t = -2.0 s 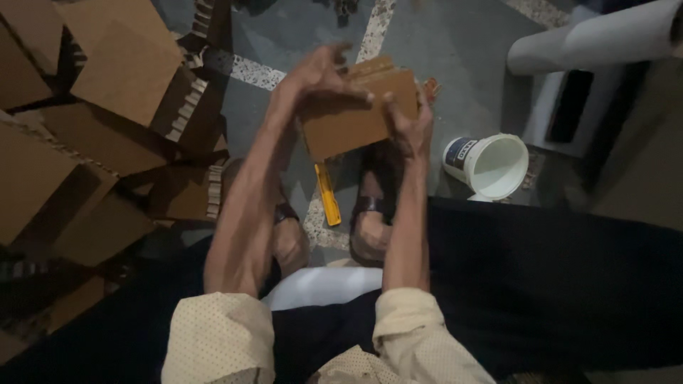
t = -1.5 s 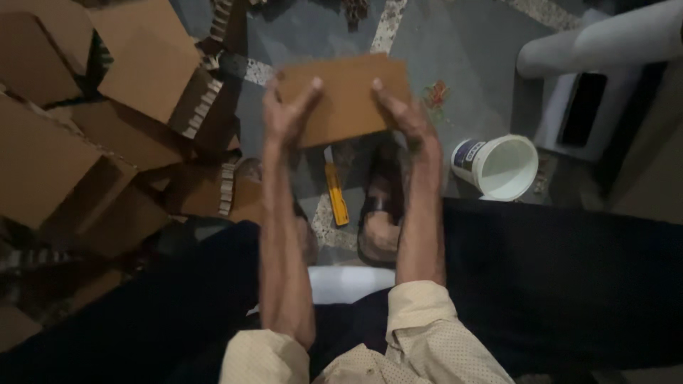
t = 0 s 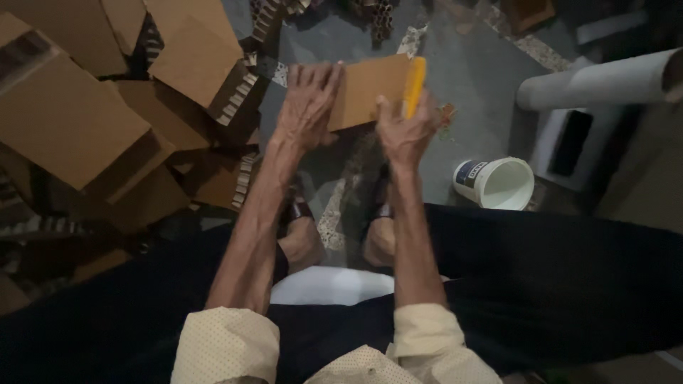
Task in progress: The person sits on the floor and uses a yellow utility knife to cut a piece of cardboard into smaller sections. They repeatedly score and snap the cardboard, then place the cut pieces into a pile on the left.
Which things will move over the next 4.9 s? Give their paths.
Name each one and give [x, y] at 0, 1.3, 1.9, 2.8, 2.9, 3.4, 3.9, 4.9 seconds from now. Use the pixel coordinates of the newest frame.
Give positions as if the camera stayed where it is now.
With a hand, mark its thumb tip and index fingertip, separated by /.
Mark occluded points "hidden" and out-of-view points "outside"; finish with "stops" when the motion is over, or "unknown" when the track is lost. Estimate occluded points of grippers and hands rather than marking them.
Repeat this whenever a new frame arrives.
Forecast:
yellow utility knife: [414, 90] [363, 96] [356, 91] [377, 121] [371, 113] [365, 104] [364, 100] [368, 140]
brown honeycomb cardboard piece: [357, 94] [348, 101] [344, 96] [345, 94] [344, 100] stops
left hand: [332, 140]/[335, 60] [339, 135]/[332, 61] [326, 136]/[332, 55] [338, 133]/[351, 78] [342, 112]/[349, 83] [337, 136]/[346, 85] [340, 132]/[347, 86] [337, 135]/[340, 78]
right hand: [384, 95]/[409, 83] [364, 107]/[370, 78] [366, 103]/[362, 79] [372, 134]/[382, 98] [369, 118]/[375, 83] [366, 114]/[370, 81] [366, 114]/[368, 81] [371, 156]/[370, 124]

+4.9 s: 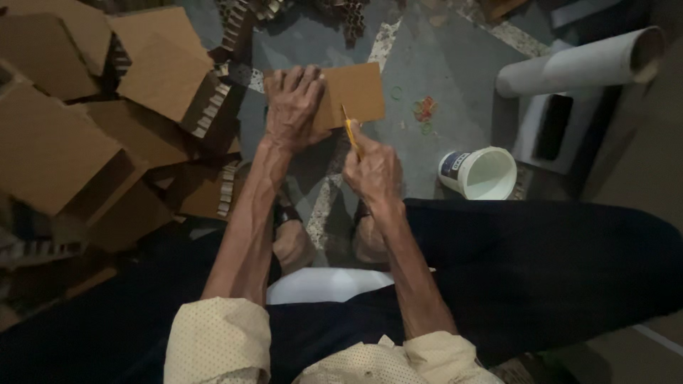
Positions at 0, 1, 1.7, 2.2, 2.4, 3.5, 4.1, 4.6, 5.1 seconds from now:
yellow utility knife: [351, 135] [347, 99] [348, 96] [351, 122] [356, 147] [426, 133] [400, 138] [422, 127] [423, 131]
brown honeycomb cardboard piece: [327, 98] [325, 96] [323, 95] [325, 92] [331, 93] [379, 120] [377, 178] [364, 150] [321, 164]
narrow honeycomb cardboard strip: hidden hidden hidden hidden hidden hidden hidden [373, 127] [398, 143]
left hand: [321, 133]/[320, 77] [325, 132]/[321, 75] [325, 132]/[320, 76] [325, 131]/[321, 78] [322, 127]/[322, 78] [387, 107]/[365, 90] [353, 119]/[358, 130] [368, 145]/[361, 129] [292, 131]/[283, 103]
right hand: [356, 152]/[353, 120] [349, 110]/[350, 78] [351, 106]/[351, 74] [358, 138]/[353, 109] [355, 159]/[358, 129] [420, 106]/[411, 108] [368, 129]/[375, 116] [418, 109]/[407, 122] [403, 123]/[406, 137]

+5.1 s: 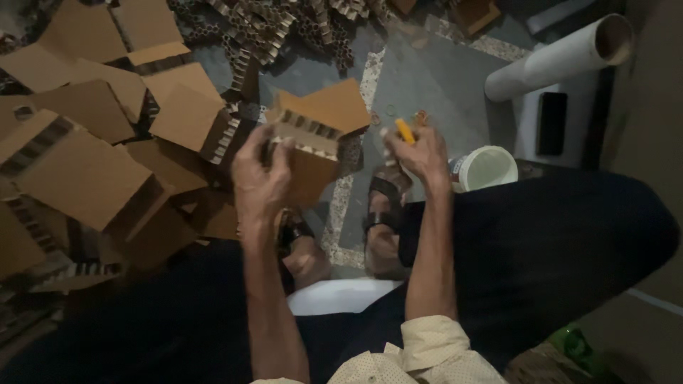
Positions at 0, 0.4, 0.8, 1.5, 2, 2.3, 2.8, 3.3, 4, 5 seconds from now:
yellow utility knife: [407, 133] [398, 96] [353, 118] [316, 112] [316, 108] [317, 107] [333, 167] [379, 123] [377, 125] [331, 121]
brown honeycomb cardboard piece: [299, 155] [77, 178] [62, 184] stops
brown honeycomb cardboard piece: [329, 107] [329, 107] [329, 107] [301, 104] [298, 106] [301, 109] [301, 118] [295, 118] [299, 118] [307, 116]
narrow honeycomb cardboard strip: [390, 149] [345, 100] [303, 54] stops
left hand: [284, 140]/[276, 119] [62, 190]/[20, 188] [118, 159]/[80, 165] [300, 142]/[290, 96] [311, 148]/[301, 105] [309, 145]/[302, 102] [314, 151]/[303, 102] [286, 120]/[259, 113] [286, 118]/[249, 106] [316, 151]/[317, 107]
right hand: [387, 129]/[393, 142] [375, 89]/[384, 93] [350, 127]/[355, 107] [318, 119]/[315, 97] [321, 117]/[318, 99] [318, 112]/[328, 107] [333, 171]/[330, 150] [353, 108]/[369, 118] [361, 107]/[392, 102] [334, 125]/[333, 104]

